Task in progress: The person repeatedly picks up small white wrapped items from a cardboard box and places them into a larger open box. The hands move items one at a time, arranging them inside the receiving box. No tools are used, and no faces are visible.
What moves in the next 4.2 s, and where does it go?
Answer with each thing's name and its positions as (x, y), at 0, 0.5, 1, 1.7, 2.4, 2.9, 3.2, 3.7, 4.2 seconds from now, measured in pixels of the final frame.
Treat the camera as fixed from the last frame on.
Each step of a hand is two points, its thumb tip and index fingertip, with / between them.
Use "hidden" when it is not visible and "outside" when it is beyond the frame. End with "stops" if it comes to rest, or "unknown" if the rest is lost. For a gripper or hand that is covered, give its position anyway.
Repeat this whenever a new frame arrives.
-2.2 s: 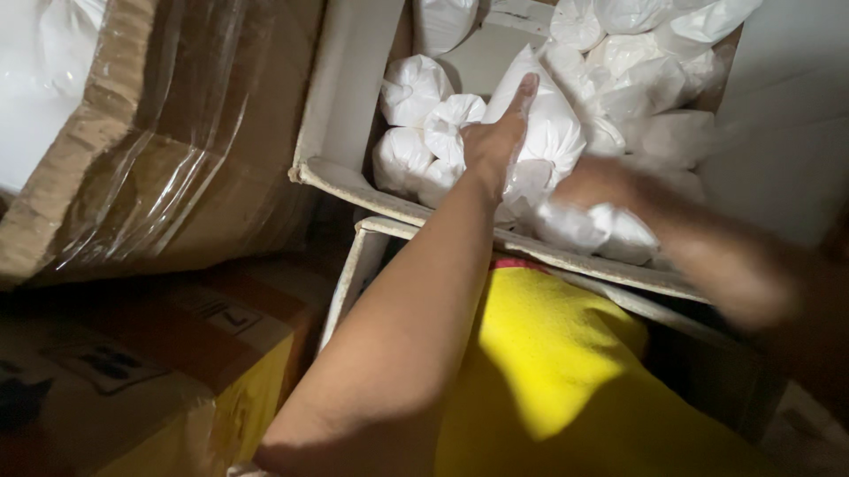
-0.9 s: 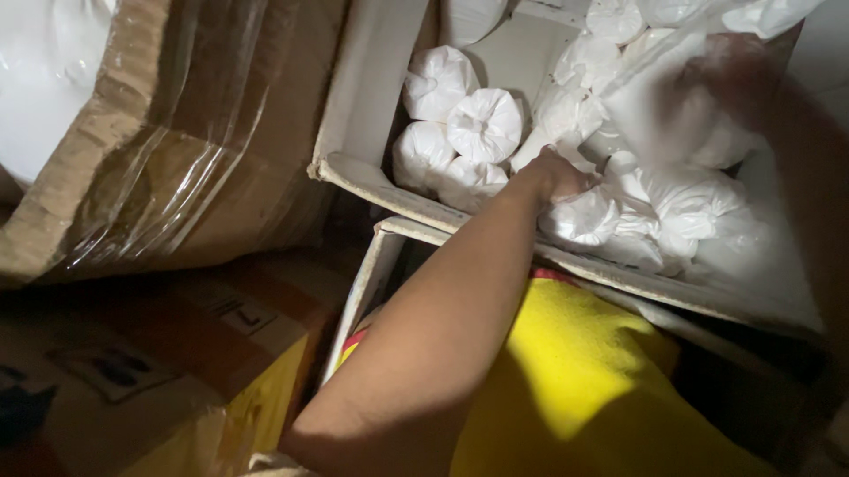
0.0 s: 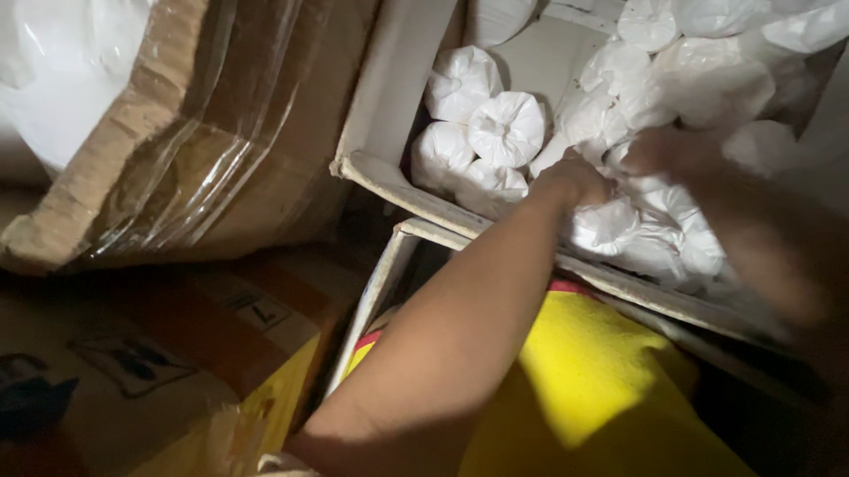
small knotted bag of white powder: (602, 220) (603, 209) (605, 196) (606, 218) (626, 217) (573, 210) (571, 207) (560, 207) (588, 237)
small knotted bag of white powder: (714, 90) (676, 123) (685, 118) (667, 130) (653, 121) (685, 147) (644, 146) (615, 154) (603, 167)
left hand: (617, 189)/(573, 162) (613, 160)/(566, 140) (617, 140)/(552, 128) (600, 152)/(580, 160) (651, 181)/(638, 184) (628, 218)/(605, 208) (627, 241)/(618, 205) (618, 230)/(607, 214) (602, 237)/(595, 202)
right hand: (634, 159)/(637, 151) (664, 137)/(670, 127) (672, 179)/(666, 143) (669, 155)/(683, 102) (658, 142)/(688, 81) (703, 147)/(719, 112) (650, 153)/(664, 106) (616, 169)/(611, 137) (598, 167)/(592, 144)

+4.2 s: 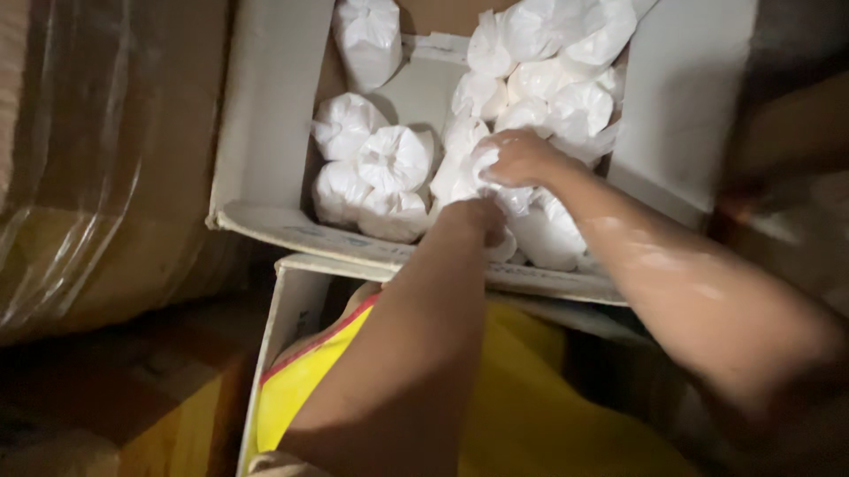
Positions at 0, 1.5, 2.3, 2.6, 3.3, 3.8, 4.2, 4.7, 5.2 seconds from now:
small knotted bag of white powder: (494, 238) (514, 238) (478, 222) (507, 240) (513, 240) (517, 240) (521, 236) hidden hidden
small knotted bag of white powder: (494, 172) (553, 189) (511, 190) (519, 185) (506, 174) (509, 178) (510, 177) hidden hidden
left hand: (504, 238)/(495, 205) (556, 219)/(541, 177) (534, 218)/(508, 207) (516, 217)/(500, 205) (506, 224)/(495, 213) (500, 228)/(493, 218) (496, 231)/(492, 221) (475, 183)/(466, 169) (353, 229)/(325, 198)
right hand: (487, 172)/(481, 152) (543, 152)/(547, 142) (524, 196)/(534, 168) (534, 194)/(530, 165) (505, 160)/(513, 142) (507, 179)/(509, 153) (512, 188)/(515, 176) (484, 170)/(490, 147) (393, 188)/(378, 170)

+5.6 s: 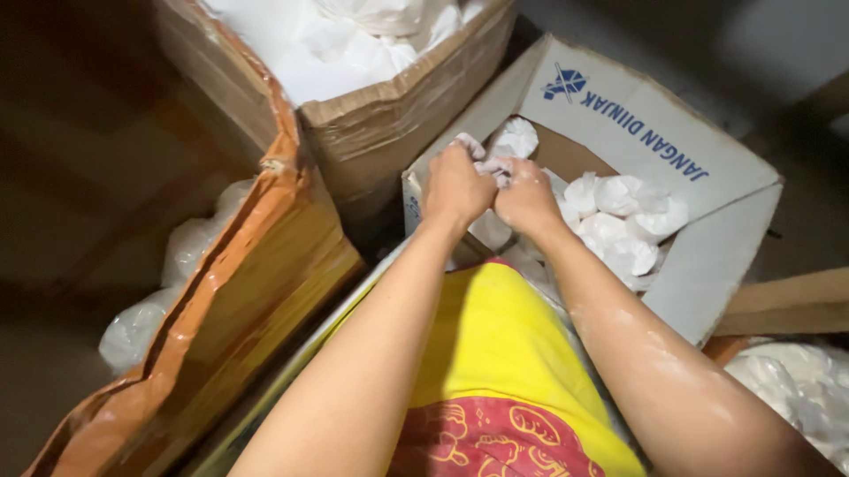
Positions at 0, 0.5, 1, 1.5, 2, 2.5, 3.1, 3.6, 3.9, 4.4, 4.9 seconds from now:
left hand: (485, 175)/(477, 155) (405, 169)/(400, 161) (400, 192)/(398, 189) (400, 191)/(399, 192) (415, 209)/(417, 211) (442, 215)/(445, 211) (376, 213)/(374, 204) (214, 272)/(216, 262) (115, 335)/(115, 322) (110, 428)/(61, 442) (104, 447)/outside
right hand: (496, 188)/(494, 167) (407, 200)/(409, 187) (434, 158)/(431, 157) (453, 149)/(446, 147) (454, 200)/(439, 196) (452, 218)/(455, 209) (403, 207)/(408, 200) (233, 273)/(221, 261) (141, 330)/(139, 325) (101, 387)/(78, 384) (130, 444)/(122, 434)

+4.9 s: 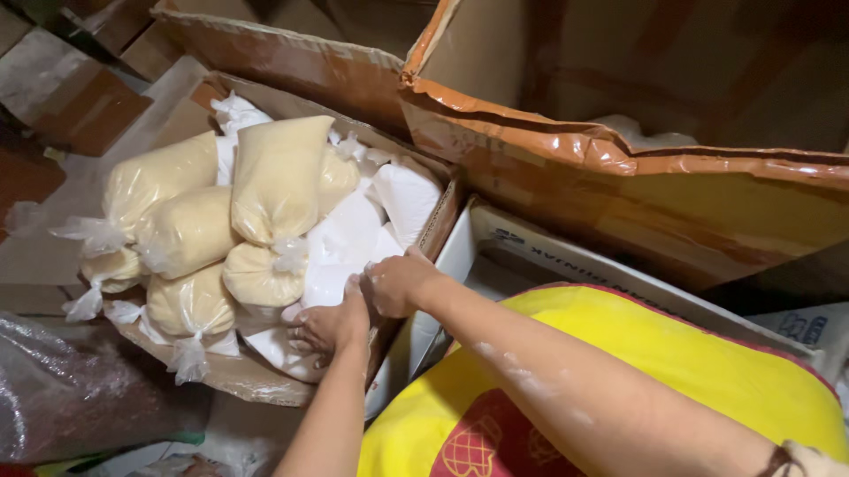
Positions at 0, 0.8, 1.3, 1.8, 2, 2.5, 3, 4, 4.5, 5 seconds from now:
plump plastic bag of white powder: (318, 311) (329, 280) (459, 210) (589, 240) (636, 251) outside outside outside outside outside
left hand: (358, 277)/(291, 321) (361, 287)/(318, 276) (480, 231)/(435, 205) (598, 228)/(564, 201) (627, 220)/(600, 202) (791, 227)/(723, 217) outside outside outside outside
right hand: (379, 297)/(374, 282) (364, 288)/(362, 260) (489, 224)/(479, 205) (638, 204)/(586, 210) (678, 241)/(643, 226) outside outside outside outside outside

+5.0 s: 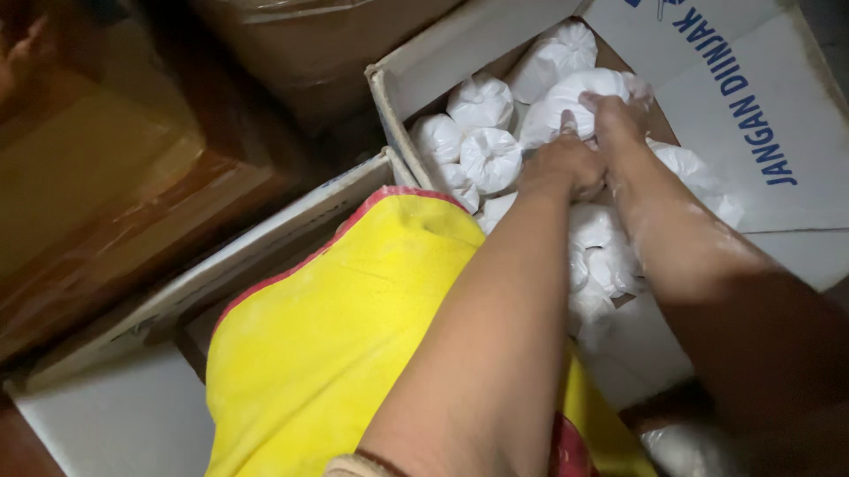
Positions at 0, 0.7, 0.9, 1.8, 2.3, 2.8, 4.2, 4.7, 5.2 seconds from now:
plump plastic bag of white powder: (577, 109) (537, 107) (527, 105) (528, 104) (523, 137) (523, 137) hidden hidden hidden
left hand: (600, 161)/(560, 120) (568, 141)/(544, 137) (565, 139)/(548, 132) (550, 136)/(543, 126) (580, 125)/(560, 117) (610, 114)/(592, 80) outside outside outside
right hand: (589, 105)/(626, 88) (543, 106)/(573, 93) (542, 106)/(562, 92) (534, 102)/(542, 91) (574, 83)/(563, 79) (627, 76)/(606, 73) outside outside outside

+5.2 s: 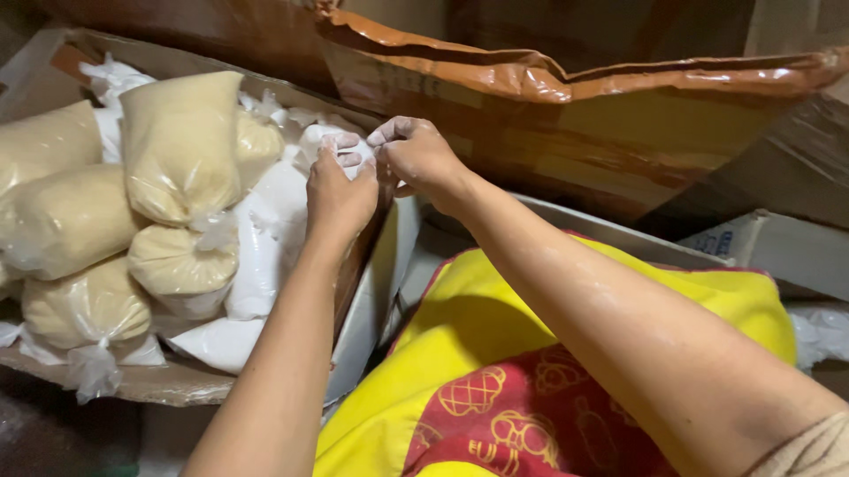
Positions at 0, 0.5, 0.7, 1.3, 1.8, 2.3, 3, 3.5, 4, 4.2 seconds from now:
plump knotted bag of white powder: (332, 150) (357, 155) (362, 152) (355, 145) (325, 147) (295, 169) (349, 172) (543, 224) (681, 239) (706, 240)
left hand: (368, 162)/(350, 143) (368, 177)/(327, 163) (375, 177)/(336, 167) (378, 157)/(358, 172) (366, 160)/(329, 141) (336, 170)/(289, 114) (367, 164)/(347, 113) (600, 232)/(595, 177) (774, 266)/(782, 208) (804, 273)/(814, 213)
right hand: (381, 160)/(373, 148) (377, 160)/(369, 124) (386, 161)/(370, 128) (377, 154)/(379, 134) (334, 161)/(344, 115) (291, 151)/(287, 97) (364, 153)/(410, 65) (612, 265)/(614, 159) (768, 305)/(791, 201) (791, 304)/(831, 201)

